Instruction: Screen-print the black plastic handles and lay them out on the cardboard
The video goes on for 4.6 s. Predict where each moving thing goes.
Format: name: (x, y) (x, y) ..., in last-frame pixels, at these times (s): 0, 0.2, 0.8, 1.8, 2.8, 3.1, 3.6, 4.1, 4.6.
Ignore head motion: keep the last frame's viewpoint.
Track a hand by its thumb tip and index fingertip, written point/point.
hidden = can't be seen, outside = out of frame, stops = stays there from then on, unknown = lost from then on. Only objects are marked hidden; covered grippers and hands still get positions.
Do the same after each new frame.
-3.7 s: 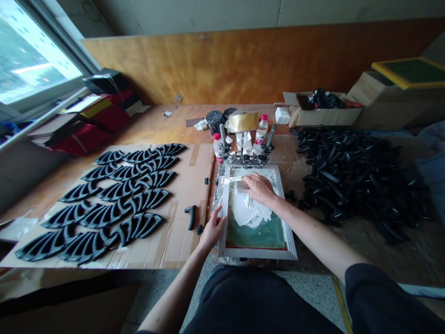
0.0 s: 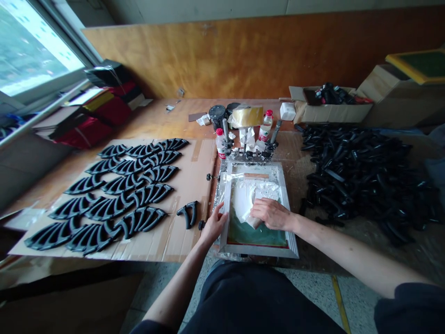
aluminium screen-printing frame: (256, 208) (257, 208) (263, 207) (281, 166) (260, 212) (256, 207) (256, 207) (260, 211) (280, 167)
clear plastic squeegee: (253, 218) (244, 210) (246, 169) (246, 169) (246, 169) (244, 182) (245, 212) (249, 147) (249, 147)
left hand: (227, 213)/(224, 205) (227, 213)/(224, 206) (207, 192)/(222, 193) unknown
right hand: (258, 212)/(255, 217) (255, 209)/(250, 212) (281, 157)/(279, 155) (298, 209)/(303, 210) unknown

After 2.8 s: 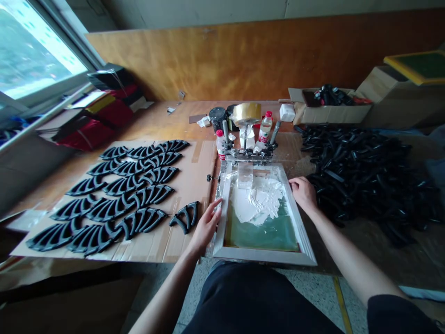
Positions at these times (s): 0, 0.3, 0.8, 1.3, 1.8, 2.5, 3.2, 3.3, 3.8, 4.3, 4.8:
aluminium screen-printing frame: (260, 212) (256, 208) (257, 208) (260, 211) (280, 167) (268, 167) (278, 163) (278, 163) (258, 209) stops
clear plastic squeegee: (245, 176) (243, 182) (244, 212) (249, 147) (249, 147) (249, 147) (249, 147) (249, 147) (249, 147) (248, 215) (251, 215)
black plastic handle: hidden hidden hidden hidden (250, 205) (218, 215) (179, 227) (172, 229) stops
black plastic handle: hidden hidden hidden hidden hidden (322, 195) (248, 207) (246, 209) hidden hidden hidden
left hand: (221, 208)/(222, 201) (227, 214)/(224, 206) (227, 214)/(224, 206) (222, 208)/(223, 200) (215, 176)/(224, 173) unknown

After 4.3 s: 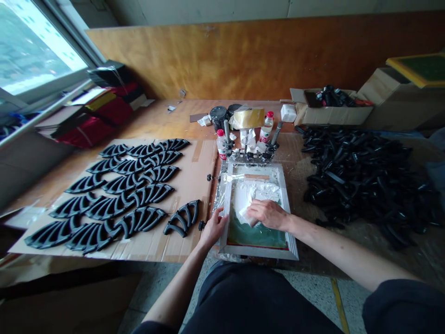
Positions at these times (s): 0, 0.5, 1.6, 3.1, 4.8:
aluminium screen-printing frame: (257, 209) (256, 209) (250, 170) stops
clear plastic squeegee: (249, 216) (252, 216) (249, 150) stops
black plastic handle: (196, 211) (196, 211) (196, 211) (181, 198) hidden
black plastic handle: (189, 214) (189, 214) (189, 214) (164, 199) hidden
black plastic handle: (182, 220) (182, 220) (182, 220) (161, 206) hidden
black plastic handle: (175, 228) (175, 228) (175, 228) (144, 208) hidden
black plastic handle: hidden hidden (216, 217) (141, 219) hidden
left hand: (227, 215)/(225, 210) (227, 216)/(225, 211) (225, 216)/(234, 219) (176, 210)/(169, 206) (206, 198)/(205, 187)
right hand: (254, 213)/(252, 217) (251, 213)/(247, 213) (229, 217)/(231, 216) (189, 222)/(196, 214) (365, 200)/(355, 198)

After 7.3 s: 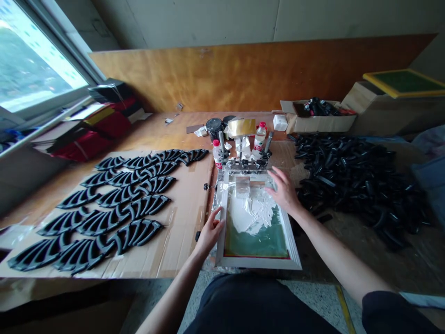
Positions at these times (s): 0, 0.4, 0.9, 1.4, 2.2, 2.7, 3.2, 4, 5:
aluminium screen-printing frame: (255, 217) (254, 218) (255, 217) (267, 186) (262, 174) (271, 172) (257, 219) (254, 217) (272, 173)
clear plastic squeegee: (243, 187) (244, 223) (248, 224) (246, 159) (246, 159) (246, 159) (246, 159) (242, 214) (245, 157)
black plastic handle: hidden hidden hidden (249, 215) (192, 211) (191, 214) (190, 219) stops
left hand: (224, 220)/(221, 209) (225, 221)/(221, 210) (225, 220)/(221, 209) (204, 177)/(216, 174) (200, 216)/(197, 219) (203, 175)/(212, 177) (219, 218)/(220, 211) (224, 222)/(221, 213) (226, 196)/(234, 196)
right hand: (269, 186)/(269, 175) (249, 218)/(249, 222) (248, 222)/(245, 221) (283, 174)/(282, 179) (292, 203)/(282, 194) (252, 215)/(246, 213) (284, 190)/(282, 187) (251, 219)/(247, 221) (250, 217)/(254, 216)

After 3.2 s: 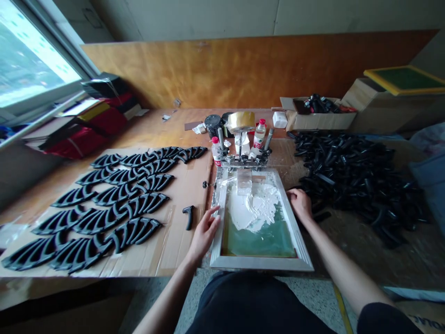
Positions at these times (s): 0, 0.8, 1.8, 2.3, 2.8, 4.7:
aluminium screen-printing frame: (257, 217) (253, 215) (273, 171) (273, 171) (273, 171) (260, 215)
clear plastic squeegee: (244, 183) (242, 212) (245, 154) stops
black plastic handle: hidden hidden (246, 213) (176, 215) hidden (177, 220)
black plastic handle: hidden hidden hidden (298, 217) (269, 204) hidden
left hand: (218, 217)/(219, 209) (223, 220)/(220, 211) (226, 194)/(233, 194) (188, 213)/(190, 222) unknown
right hand: (284, 187)/(281, 185) (250, 217)/(247, 219) (250, 214)/(253, 214) (293, 220)/(293, 212) (270, 205)/(268, 193) unknown

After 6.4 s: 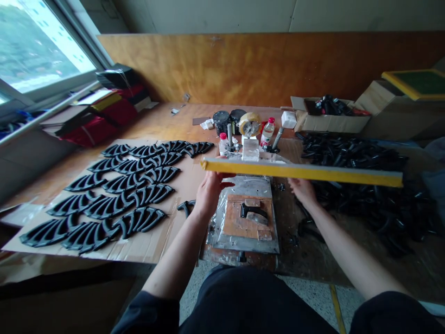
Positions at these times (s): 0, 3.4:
aluminium screen-printing frame: (285, 169) (289, 178)
black plastic handle: (253, 211) (237, 225)
left hand: (214, 166)/(224, 162) (236, 235)/(231, 238)

